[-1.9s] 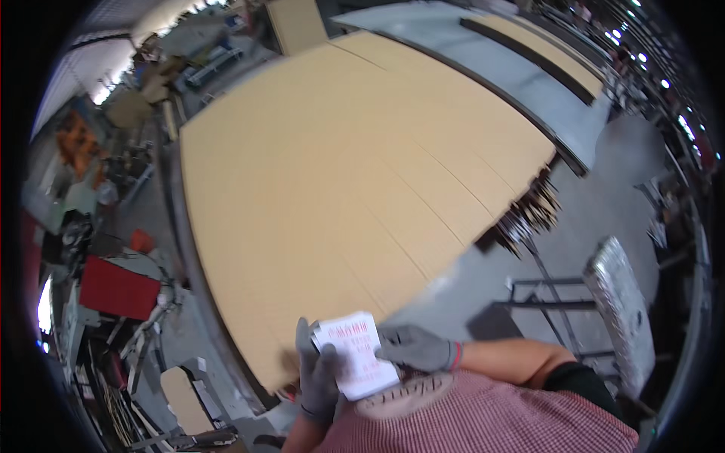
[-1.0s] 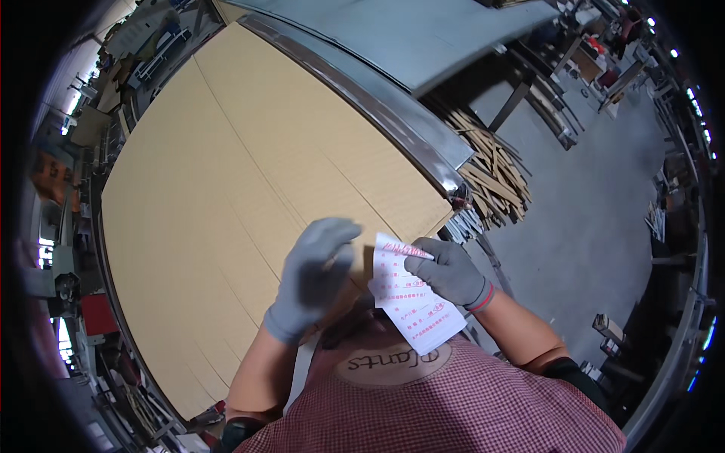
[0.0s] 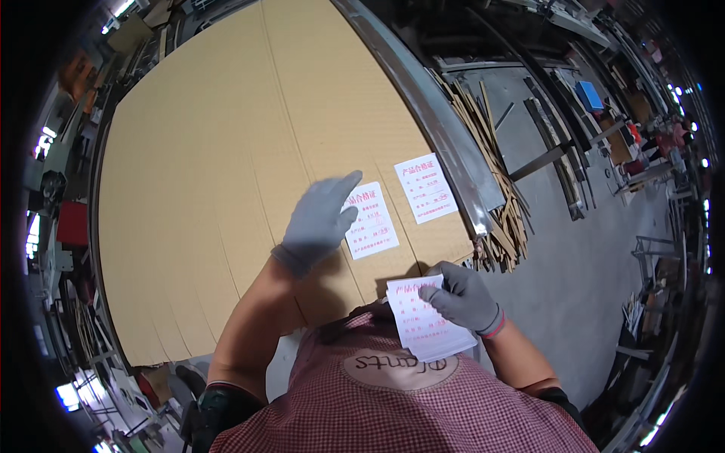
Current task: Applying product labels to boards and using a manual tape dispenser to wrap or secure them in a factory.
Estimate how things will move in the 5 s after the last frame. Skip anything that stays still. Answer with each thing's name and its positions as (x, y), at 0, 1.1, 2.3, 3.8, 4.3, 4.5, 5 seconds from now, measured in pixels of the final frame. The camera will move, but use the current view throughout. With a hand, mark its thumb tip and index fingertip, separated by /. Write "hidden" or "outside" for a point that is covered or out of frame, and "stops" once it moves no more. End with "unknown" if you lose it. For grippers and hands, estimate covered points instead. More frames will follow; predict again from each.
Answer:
stack of white labels with red print: (428, 319) (375, 346) (326, 352) (234, 381) (202, 389) (193, 389) (193, 390)
white label with red print: hidden (325, 294) (258, 267) stops
white label with red print: hidden hidden (288, 316) (188, 296) stops
white label with red print: hidden hidden hidden (195, 368) (151, 316) stops
white label with red print: hidden hidden hidden hidden hidden (152, 353) (141, 325)
left hand: (354, 207)/(356, 179) (309, 287)/(310, 265) (199, 263)/(192, 248) (178, 359)/(177, 339) (149, 362)/(139, 343) (144, 351)/(137, 324) (143, 369)/(137, 357)
right hand: (421, 291)/(424, 291) (347, 320)/(345, 311) (297, 346)/(299, 339) (189, 366)/(193, 356) (167, 368)/(174, 366) (162, 375)/(166, 372) (157, 371)/(163, 365)

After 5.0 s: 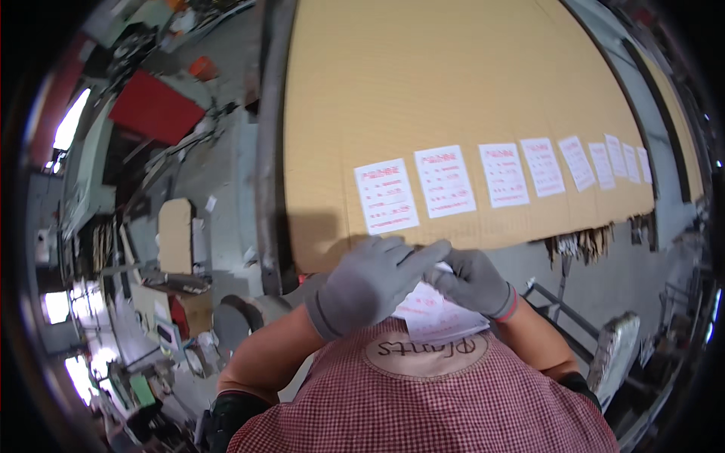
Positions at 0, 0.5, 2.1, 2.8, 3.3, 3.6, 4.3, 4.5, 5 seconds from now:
stack of white labels with red print: (439, 311) (434, 306) hidden (258, 150) stops
roll of white tape: hidden hidden hidden (353, 422) (353, 422) (353, 422) (358, 424) (349, 397) (355, 173)
stand with silver foil-wrapped top: (613, 358) (613, 358) (613, 358) (501, 394) (366, 382) (365, 362) (374, 364) (388, 379) (406, 399)
bundle of long tan boards: (314, 108) (314, 108) (314, 108) (314, 108) (314, 108) (314, 108) (314, 108) (314, 108) (321, 70)
left hand: (406, 269)/(425, 239) (291, 285)/(276, 237) (331, 321)/(326, 315) (479, 330)/(471, 291) (326, 277)/(331, 259) (299, 233)/(285, 205) (367, 412)/(385, 403) (350, 373)/(362, 371) (369, 152)/(380, 143)
right hand: (427, 274)/(418, 266) (426, 276)/(430, 274) (575, 393)/(581, 394) (453, 425)/(465, 414) outside (396, 384)/(408, 355) (404, 394)/(412, 366) (406, 409)/(416, 384) (352, 255)/(368, 238)

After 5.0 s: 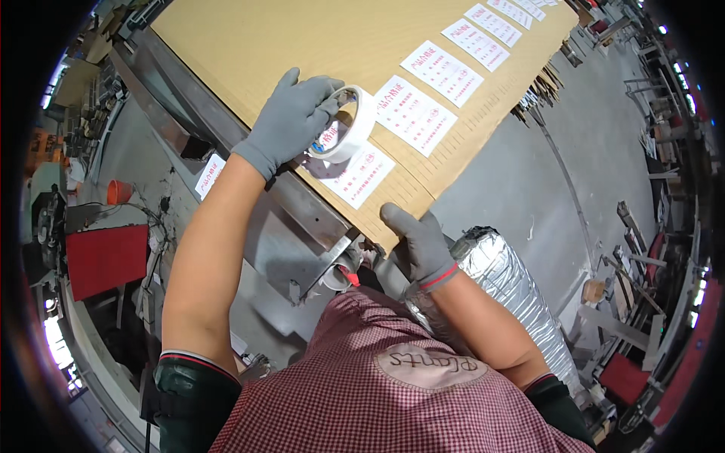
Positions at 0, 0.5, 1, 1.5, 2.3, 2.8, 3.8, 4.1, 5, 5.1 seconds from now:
white label with red print: (355, 171) (386, 189) (419, 237) (434, 252) (449, 294) (495, 303) (540, 386) (540, 386) (550, 395) (552, 386)
roll of white tape: (340, 125) (396, 268) (480, 344) (485, 231) (500, 248) (498, 221) (524, 209) (517, 210) (500, 213) (499, 214)
bundle of long tan boards: (232, 68) (281, 101) (315, 144) (339, 168) (352, 171) (395, 225) (430, 256) (430, 256) (449, 273) (464, 285)
left hand: (334, 104)/(335, 93) (392, 238)/(387, 220) (454, 279)/(445, 260) (403, 299)/(401, 294) (475, 275)/(470, 242) (507, 335)/(514, 320) (410, 323)/(402, 319) (422, 282)/(423, 258) (448, 293)/(478, 242) (446, 289)/(480, 245)
right hand: (391, 207)/(387, 187) (425, 265)/(419, 237) (513, 346)/(506, 323) (489, 224)/(486, 221) (519, 237)/(509, 222) (495, 234)/(496, 225) (517, 242)/(517, 229) (458, 235)/(455, 218) (478, 228)/(489, 229) (493, 212)/(499, 210)

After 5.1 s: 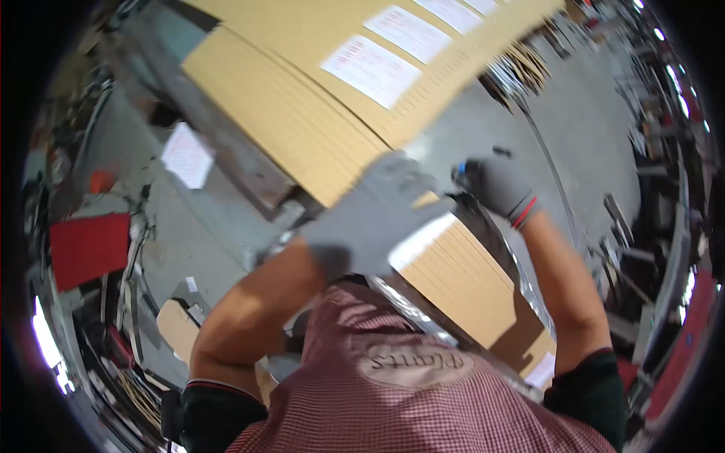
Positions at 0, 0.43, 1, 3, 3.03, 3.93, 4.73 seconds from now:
white label with red print: (542, 369) (569, 382) (574, 405) hidden hidden hidden hidden
roll of white tape: (470, 177) (628, 285) (488, 336) (483, 201) (481, 202) (375, 39) (375, 39)
bundle of long tan boards: (431, 249) (452, 285) (498, 329) (460, 315) (461, 312) (448, 287) outside
left hand: (410, 255)/(446, 203) (402, 279)/(455, 223) (455, 312)/(494, 277) (442, 238)/(425, 209) (447, 237)/(428, 210) (240, 247)/(236, 217) outside
right hand: (464, 175)/(471, 175) (630, 306)/(627, 288) (502, 386)/(496, 369) (487, 187)/(473, 180) (496, 191)/(481, 183) (545, 219)/(554, 167) (576, 429)/(580, 411)

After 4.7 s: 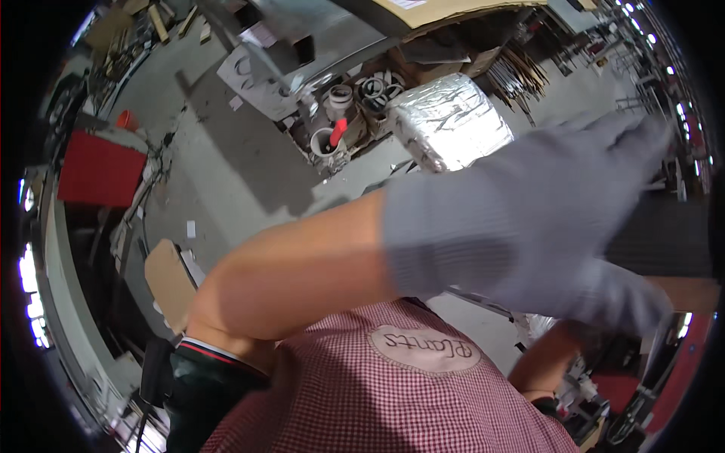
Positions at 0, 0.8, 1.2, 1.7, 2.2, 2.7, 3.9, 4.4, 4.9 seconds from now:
white label with red print: (418, 3) (418, 3) (418, 3) (418, 3) (418, 3) (418, 3) (445, 58) (452, 29) (439, 40)
white label with red print: hidden hidden hidden hidden (449, 124) (317, 5) (305, 11) stops
roll of white tape: outside outside outside outside outside outside (469, 62) (486, 57) hidden
stand with silver foil-wrapped top: (453, 127) (453, 127) (453, 127) (453, 127) (453, 127) (502, 145) (555, 205) stops
bundle of long tan boards: (668, 255) (430, 261) (449, 234) (474, 142) (370, 15) outside outside stops
left hand: (615, 282)/(621, 165) (396, 303)/(384, 236) (449, 355)/(474, 297) (435, 152)/(466, 137) (387, 60)/(361, 32) (344, 19)/(316, 4) (458, 49)/(453, 47) (458, 64)/(446, 71) (426, 104)/(428, 100)
right hand: (625, 299)/(621, 253) (426, 292)/(438, 268) (514, 253)/(533, 231) (648, 380)/(654, 377) (510, 208)/(489, 195) (523, 160)/(512, 171) (508, 85)/(507, 91) (516, 49)/(507, 57) (449, 66)/(450, 37)

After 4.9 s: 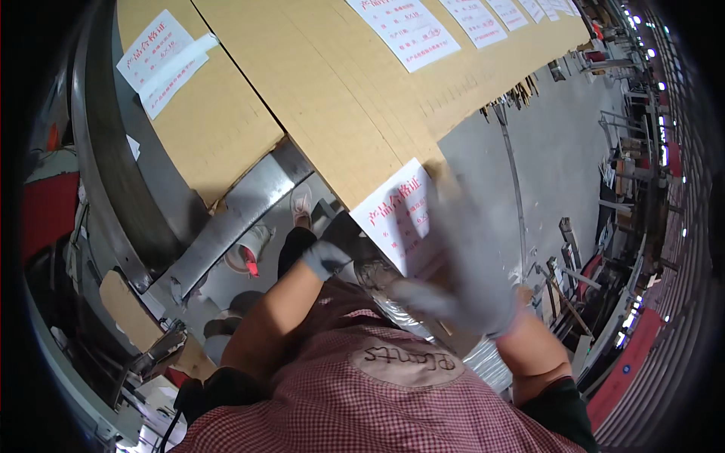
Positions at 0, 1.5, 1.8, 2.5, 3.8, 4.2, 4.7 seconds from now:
white label with red print: (402, 217) (516, 390) (516, 390) (517, 389) hidden (521, 409) (478, 274)
roll of white tape: hidden hidden (351, 273) hidden (461, 254) (518, 188) (467, 35)
bundle of long tan boards: (317, 108) (317, 108) (386, 178) (416, 224) (447, 326) (473, 313) (478, 328)
left hand: (369, 223)/(374, 202) (371, 235)/(379, 214) (354, 284)/(341, 277) (438, 243)/(482, 223) (484, 232)/(451, 209) (458, 250)/(472, 200) (428, 290)/(480, 251)
right hand: (409, 246)/(431, 172) (459, 196)/(449, 189) (400, 268)/(414, 211) (476, 196)/(480, 198) (475, 200)/(461, 196) (492, 217)/(509, 216) (545, 154)/(576, 101)

